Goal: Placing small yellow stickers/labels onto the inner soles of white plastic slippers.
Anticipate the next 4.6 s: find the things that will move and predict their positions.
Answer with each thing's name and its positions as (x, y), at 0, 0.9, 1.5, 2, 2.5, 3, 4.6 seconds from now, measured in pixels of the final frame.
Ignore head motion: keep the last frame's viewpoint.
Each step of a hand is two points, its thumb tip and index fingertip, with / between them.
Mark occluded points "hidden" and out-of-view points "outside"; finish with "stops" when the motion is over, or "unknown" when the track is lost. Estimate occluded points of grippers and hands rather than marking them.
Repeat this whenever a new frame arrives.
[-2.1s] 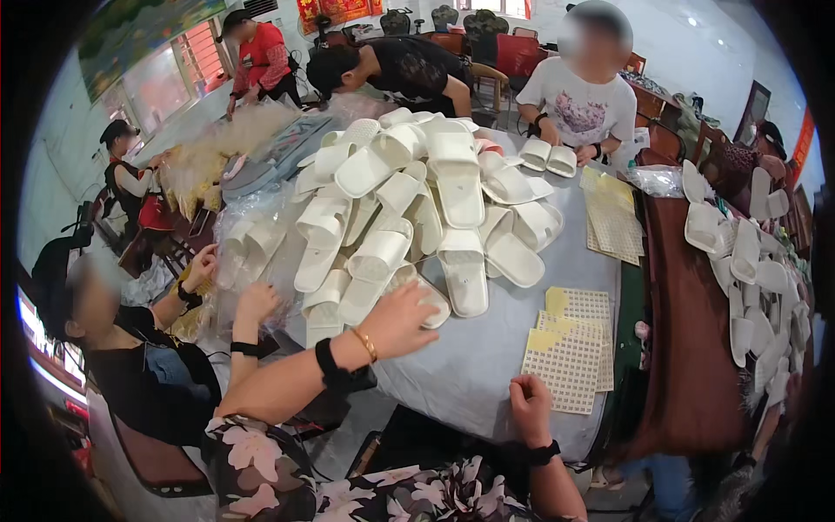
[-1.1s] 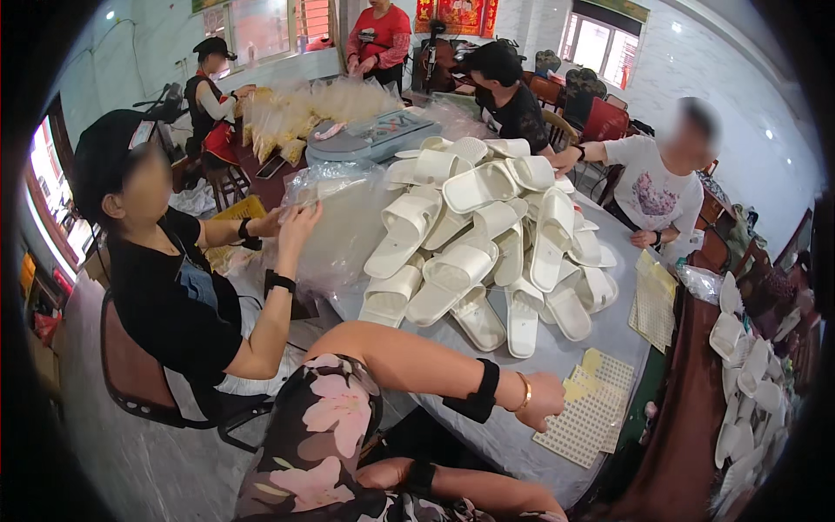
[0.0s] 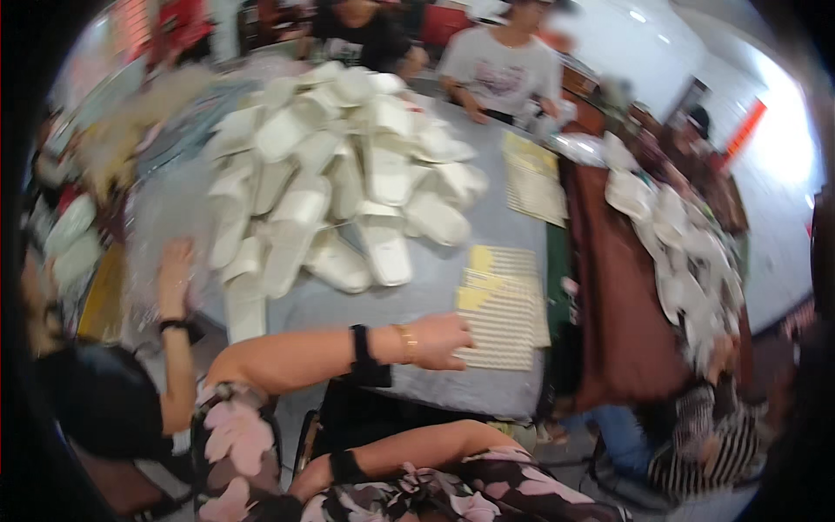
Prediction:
white plastic slipper: hidden hidden hidden (674, 342) (644, 346) (640, 326) (390, 337)
white plastic slipper: hidden hidden hidden (679, 340) (665, 335) (660, 317) (441, 325)
left hand: (461, 369)/(466, 350) (411, 287)/(420, 264) (318, 251)/(335, 254) (373, 338)/(377, 332) (382, 342)/(384, 337) (281, 262)/(316, 246) (376, 336)/(369, 291)
right hand: (304, 497)/(299, 498) (356, 416)/(337, 417) (565, 337)/(558, 341) (644, 334)/(642, 328) (666, 356)/(674, 344) (575, 241)/(576, 224) (459, 355)/(465, 333)

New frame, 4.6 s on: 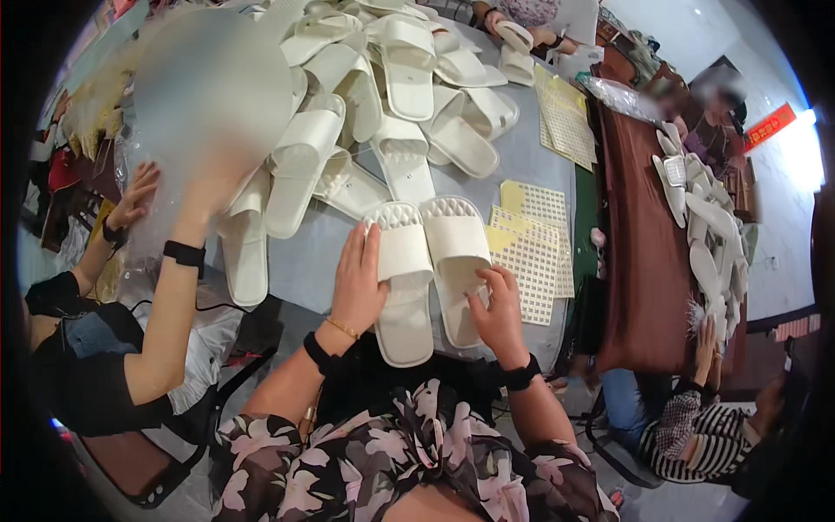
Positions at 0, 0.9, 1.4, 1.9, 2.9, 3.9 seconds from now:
white plastic slipper: (401, 282) (391, 269) (385, 274) stops
yellow sticker sheet: (522, 268) (522, 268) (536, 271) (530, 272) (554, 257) (556, 252)
left hand: (383, 278)/(374, 227) (432, 328)/(443, 296) stops
right hand: (474, 298)/(481, 274) (488, 310)/(503, 281) (516, 290)/(551, 260) (541, 285)/(572, 266) (578, 250)/(577, 248) (585, 248)/(586, 239)

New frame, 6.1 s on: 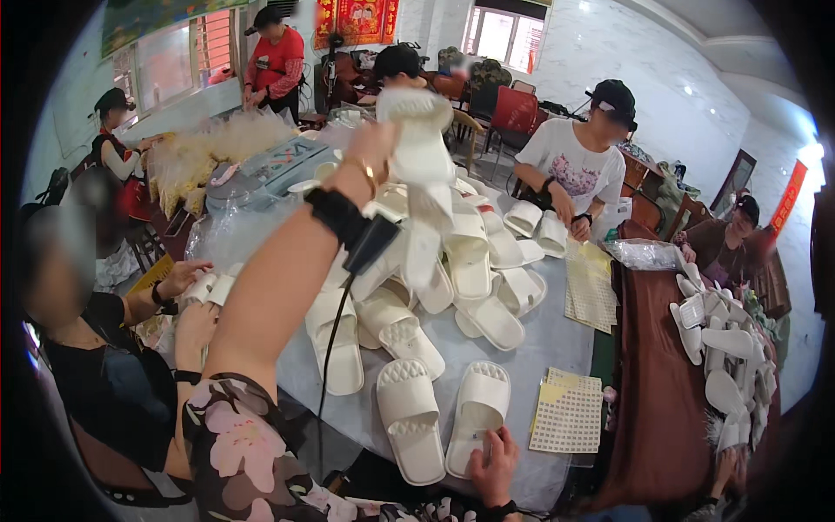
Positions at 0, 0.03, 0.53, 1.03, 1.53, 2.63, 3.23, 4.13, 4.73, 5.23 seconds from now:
white plastic slipper: (411, 420) (411, 420) (411, 420) (411, 420) (411, 420) (411, 420) (411, 420) (411, 420) (416, 434) (435, 412)
white plastic slipper: (478, 418) (478, 418) (478, 418) (478, 418) (478, 418) (478, 418) (478, 418) (478, 418) (481, 402) (484, 400)
pair of white slippers: (417, 146) (414, 127) (371, 191) (371, 191) (371, 191) hidden hidden hidden hidden hidden
pair of white slippers: (335, 339) (335, 339) (335, 339) (346, 333) (360, 302) (370, 204) (355, 229) stops
white plastic slipper: hidden hidden hidden hidden hidden (424, 271) (424, 274) (355, 160) (397, 189) (397, 189)
left hand: (398, 144)/(396, 142) (395, 120)/(396, 122) (382, 283)/(363, 281) (375, 326)/(351, 316) (341, 282)/(334, 284) (348, 170)/(345, 175) (427, 297)/(443, 266) (372, 193)/(370, 155) (428, 424)/(419, 383) (459, 394)/(464, 361)
right hand: (478, 453)/(491, 434) (478, 454)/(491, 434) (479, 452)/(491, 432) (476, 452)/(489, 431) (474, 450)/(485, 432) (423, 471)/(448, 437) (424, 470)/(448, 437) (425, 470)/(448, 440) (443, 450)/(460, 422) (469, 436)/(483, 408)

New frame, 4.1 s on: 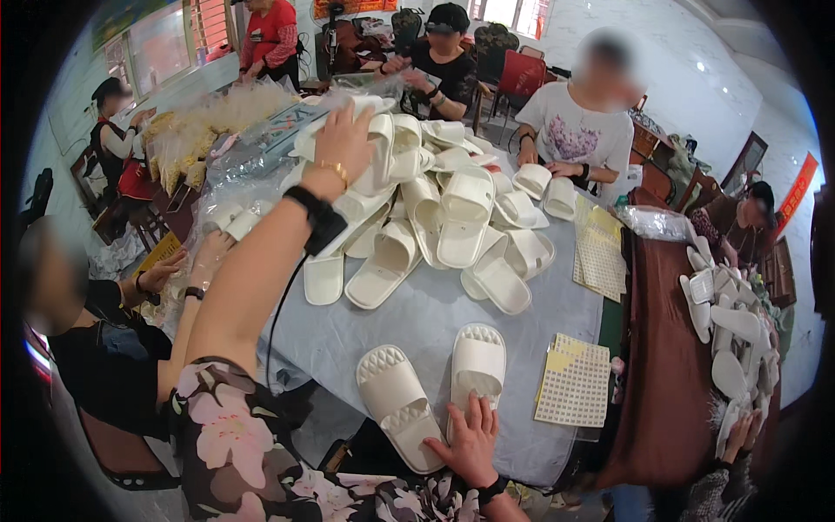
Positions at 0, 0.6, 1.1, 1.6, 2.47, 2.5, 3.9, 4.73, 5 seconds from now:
white plastic slipper: (401, 406) (432, 399) (447, 380) (440, 364) (434, 355) stops
white plastic slipper: (476, 384) (484, 368) stops
white plastic slipper: (355, 117) (399, 147) stops
left hand: (373, 150)/(370, 111) (432, 391)/(423, 347) (463, 359)/(469, 325) (465, 418)/(472, 389) (472, 415)/(483, 386) stops
right hand: (428, 439)/(452, 407) (447, 418)/(465, 389) (473, 404)/(488, 375) (484, 399)/(487, 385) (553, 380)/(555, 371) (555, 378)/(558, 370) (549, 375)/(554, 369) (549, 378)/(556, 371) (546, 383)/(553, 375)

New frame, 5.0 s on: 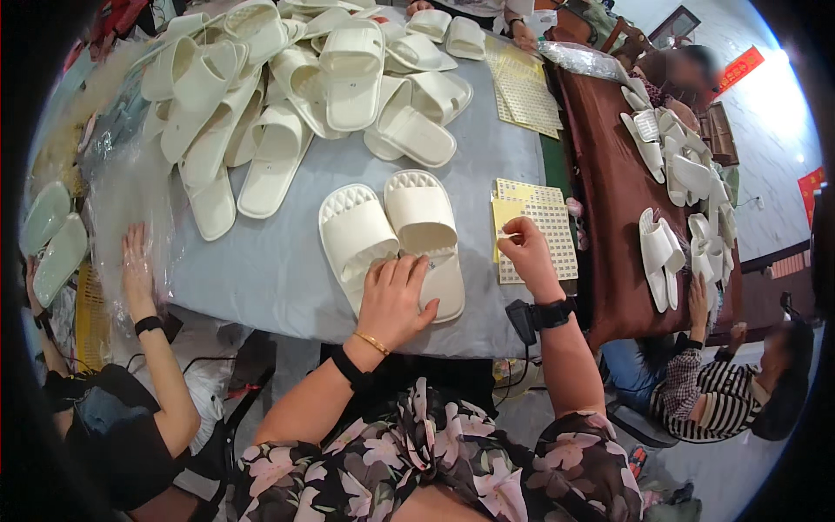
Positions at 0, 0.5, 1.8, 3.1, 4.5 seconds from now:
left hand: (434, 301)/(427, 261) (433, 302)/(426, 262) (435, 301)/(427, 260) (437, 302)/(426, 261) (437, 269)/(401, 232)
right hand: (501, 242)/(506, 232) (514, 224)/(514, 221) (454, 268)/(439, 266) (444, 261)/(449, 258) (458, 270)/(462, 265)

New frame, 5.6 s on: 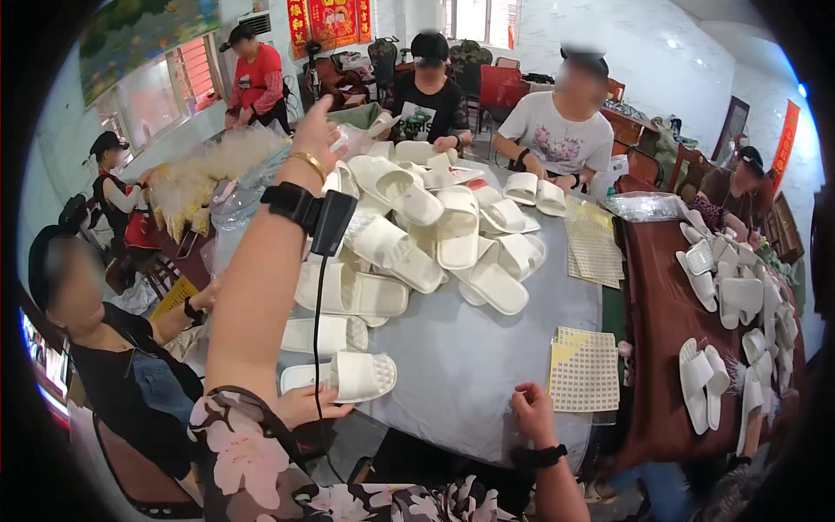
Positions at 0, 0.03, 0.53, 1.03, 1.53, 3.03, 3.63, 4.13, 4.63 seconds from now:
white plastic slipper: (694, 385) (694, 385) (694, 385) (692, 382) (692, 370) (457, 374) (456, 365) stops
white plastic slipper: (716, 384) (716, 384) (716, 384) (713, 376) (711, 367) (504, 365) stops
left hand: (349, 106)/(347, 120) (336, 102)/(339, 116) (470, 350)/(480, 345) (458, 421)/(464, 415) (451, 423)/(455, 415) (453, 404)/(451, 371) (494, 419)/(503, 393) stops
right hand: (515, 396)/(516, 393) (516, 395)/(516, 392) (568, 389)/(567, 385) (719, 392)/(724, 390) (706, 369)/(707, 370) (508, 411)/(522, 384) (510, 411)/(518, 389) (564, 369)/(567, 361) (562, 369)/(564, 362)

